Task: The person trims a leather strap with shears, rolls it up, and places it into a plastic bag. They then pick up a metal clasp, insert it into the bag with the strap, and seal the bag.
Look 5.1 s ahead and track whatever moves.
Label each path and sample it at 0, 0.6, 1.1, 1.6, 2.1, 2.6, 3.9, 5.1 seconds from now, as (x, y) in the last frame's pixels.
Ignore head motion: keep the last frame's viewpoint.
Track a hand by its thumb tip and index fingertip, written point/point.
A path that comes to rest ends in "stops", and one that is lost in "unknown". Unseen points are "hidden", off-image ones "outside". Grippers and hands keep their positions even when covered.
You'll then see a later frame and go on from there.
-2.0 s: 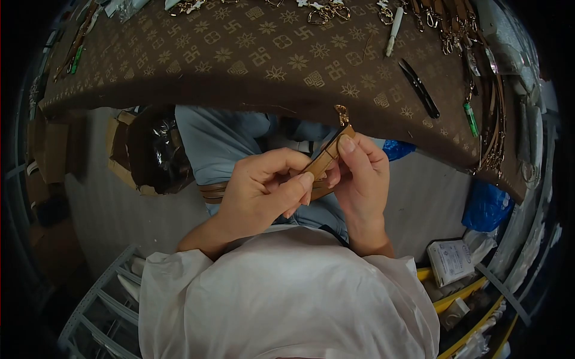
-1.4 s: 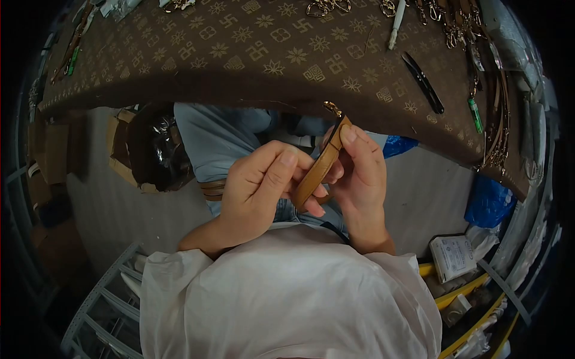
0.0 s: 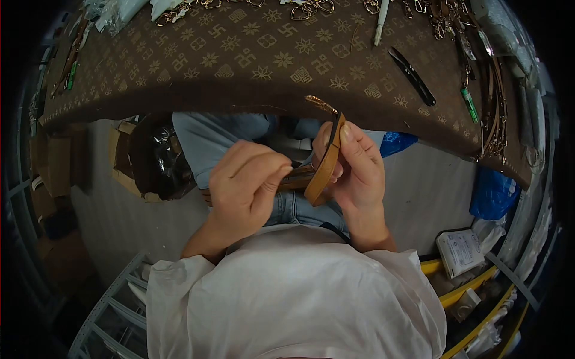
long brown leather strap with buckle: (323, 169) (315, 132) (226, 98) (248, 111) (258, 122) (257, 123) (276, 144) (311, 174)
green lighter: (470, 105) (470, 105) (461, 109) (449, 115) (267, 129) (263, 128) (452, 76) (452, 76)
left hand: (279, 166)/(279, 165) (297, 154)/(296, 132) (214, 113)/(241, 104) (237, 126)/(251, 115) (250, 136)/(244, 130) (248, 136)/(245, 136) (189, 125)/(200, 110) (162, 150)/(150, 130)
right hand: (350, 130)/(328, 142) (351, 121)/(339, 126) (468, 85)/(471, 81) (428, 121)/(424, 113) (276, 112)/(278, 141) (281, 105)/(276, 136) (324, 162)/(330, 157) (357, 193)/(367, 179)

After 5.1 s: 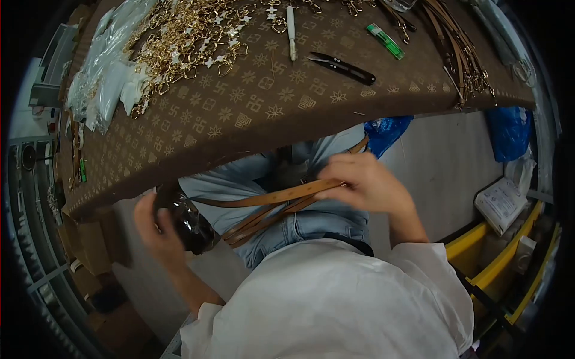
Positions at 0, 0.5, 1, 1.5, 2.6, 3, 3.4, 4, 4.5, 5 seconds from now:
long brown leather strap with buckle: (274, 197) (253, 187) (271, 193) (273, 209) (235, 176) stops
black thread shears: (344, 68) (344, 68) (344, 68) (344, 68) (297, 167) (274, 182) (275, 183) (271, 190) stops
left hand: (165, 213)/(153, 200) (178, 210)/(170, 190) (247, 213)/(240, 185) (263, 229)/(263, 204) (238, 196)/(258, 189) (237, 198)/(254, 203) (237, 198)/(253, 209) (235, 204)/(255, 187) (234, 202)/(247, 179) (237, 203)/(249, 180)
right hand: (322, 198)/(328, 182) (313, 198)/(314, 187) (314, 185)/(300, 167) (298, 207)/(292, 184) (279, 179)/(270, 148) (274, 197)/(257, 171) stops

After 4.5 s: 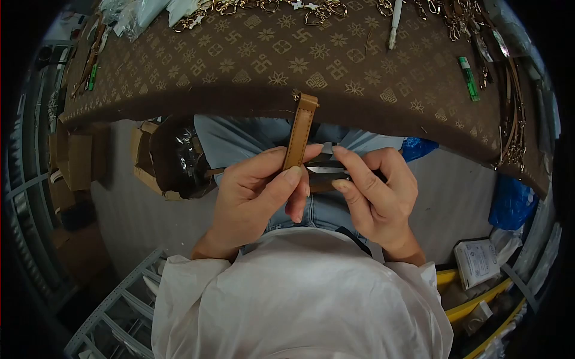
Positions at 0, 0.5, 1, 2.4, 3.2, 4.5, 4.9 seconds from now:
long brown leather strap with buckle: (298, 140) (300, 140) hidden (336, 161) (339, 172) (328, 144) (329, 145)
black thread shears: (332, 169) (328, 168) (328, 168) (370, 159) (398, 141) (336, 169) (335, 169)
right hand: (336, 182)/(341, 149) (332, 182)/(336, 148) (333, 182)/(337, 148) (342, 164)/(324, 145) (370, 128)/(357, 144) (339, 182)/(343, 153) (339, 182)/(346, 154)

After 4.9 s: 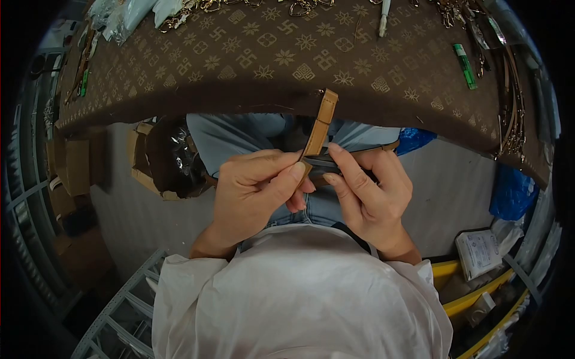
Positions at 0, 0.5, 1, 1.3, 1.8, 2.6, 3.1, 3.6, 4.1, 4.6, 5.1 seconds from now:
long brown leather strap with buckle: (317, 138) (320, 143) (365, 153) (390, 172) (331, 197) (445, 165) (410, 169) (375, 188) (329, 196) (378, 135) (139, 141)
short brown leather strap: hidden hidden hidden hidden hidden outside outside outside outside (210, 78) (118, 100)
black thread shears: (327, 163) (352, 146) (464, 64) stops
left hand: (296, 170)/(311, 155) (297, 170)/(312, 161) (332, 175)/(340, 162) (255, 177)/(263, 168) (321, 204)/(312, 196) (442, 23)/(419, 24) outside outside (225, 46)/(262, 39) (201, 127)/(228, 127) (118, 213)/(165, 218)
right hand: (330, 177)/(335, 147) (362, 152)/(376, 122) (384, 161)/(370, 152) (531, 198)/(528, 196) (347, 192)/(344, 179) (459, 215)/(455, 213) (433, 198)/(428, 192) (408, 209)/(400, 201) (399, 187)/(397, 174) (248, 71)/(244, 51) (171, 90)/(153, 70)

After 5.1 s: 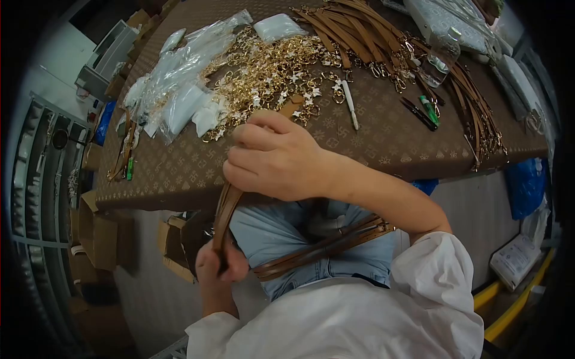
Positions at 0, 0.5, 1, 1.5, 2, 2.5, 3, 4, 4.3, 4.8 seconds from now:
long brown leather strap with buckle: (225, 211) (256, 233) (318, 233) (322, 194) (381, 205) (350, 173) (321, 184) (325, 212) (311, 196) (361, 133)
short brown leather strap: (235, 184) (245, 224) (322, 232) (333, 201) (391, 195) (357, 190) (330, 170) (327, 207) (299, 197) (354, 134)
left hand: (199, 257)/(232, 265) (196, 229)/(196, 182) (315, 241)/(308, 252) (290, 191)/(319, 212) (388, 244)/(380, 205) (307, 166)/(331, 195) (285, 177)/(321, 144) (286, 184)/(322, 210) (274, 179)/(313, 187) (156, 132)/(156, 130)
right hand: (246, 184)/(238, 173) (286, 258)/(282, 252) (334, 233)/(326, 217) (344, 213)/(343, 199) (400, 232)/(404, 228) (385, 207)/(388, 197) (366, 232)/(364, 244) (343, 192)/(331, 195) (300, 235)/(329, 165) (340, 164)/(362, 113)

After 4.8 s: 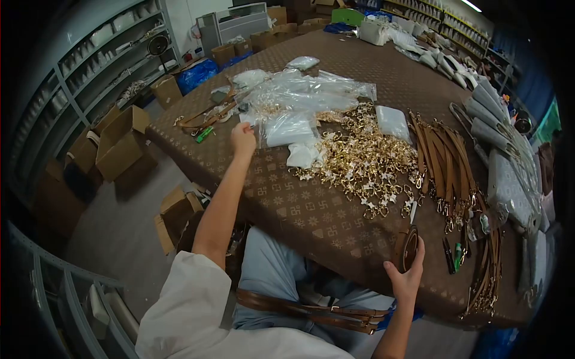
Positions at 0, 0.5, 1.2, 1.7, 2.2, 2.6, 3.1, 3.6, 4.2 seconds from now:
long brown leather strap with buckle: (409, 250) (405, 251) (404, 253) (397, 260) (324, 281) (324, 271) (360, 273) (367, 267) (330, 240)
short brown leather strap: (410, 250) (406, 251) (405, 254) (400, 260) (324, 281) (324, 271) (362, 273) (368, 267) (330, 240)
clear plastic zip bag: hidden (305, 127) (239, 120) (333, 206) (333, 207) (339, 213) (351, 221) (364, 228) (323, 233)
left hand: (254, 129)/(254, 127) (286, 137)/(287, 137) (225, 107)/(222, 107) (324, 247)/(337, 222) (323, 232)/(330, 227) (338, 240)/(340, 236) (346, 238)/(350, 234) (329, 275)/(335, 267) (338, 259)/(343, 245)
right hand: (382, 262)/(417, 235) (380, 267)/(414, 237) (380, 270)/(417, 238) (374, 279)/(412, 242) (325, 300)/(338, 261) (325, 288)/(339, 252) (337, 296)/(376, 260) (345, 284)/(390, 256) (331, 276)/(358, 258)

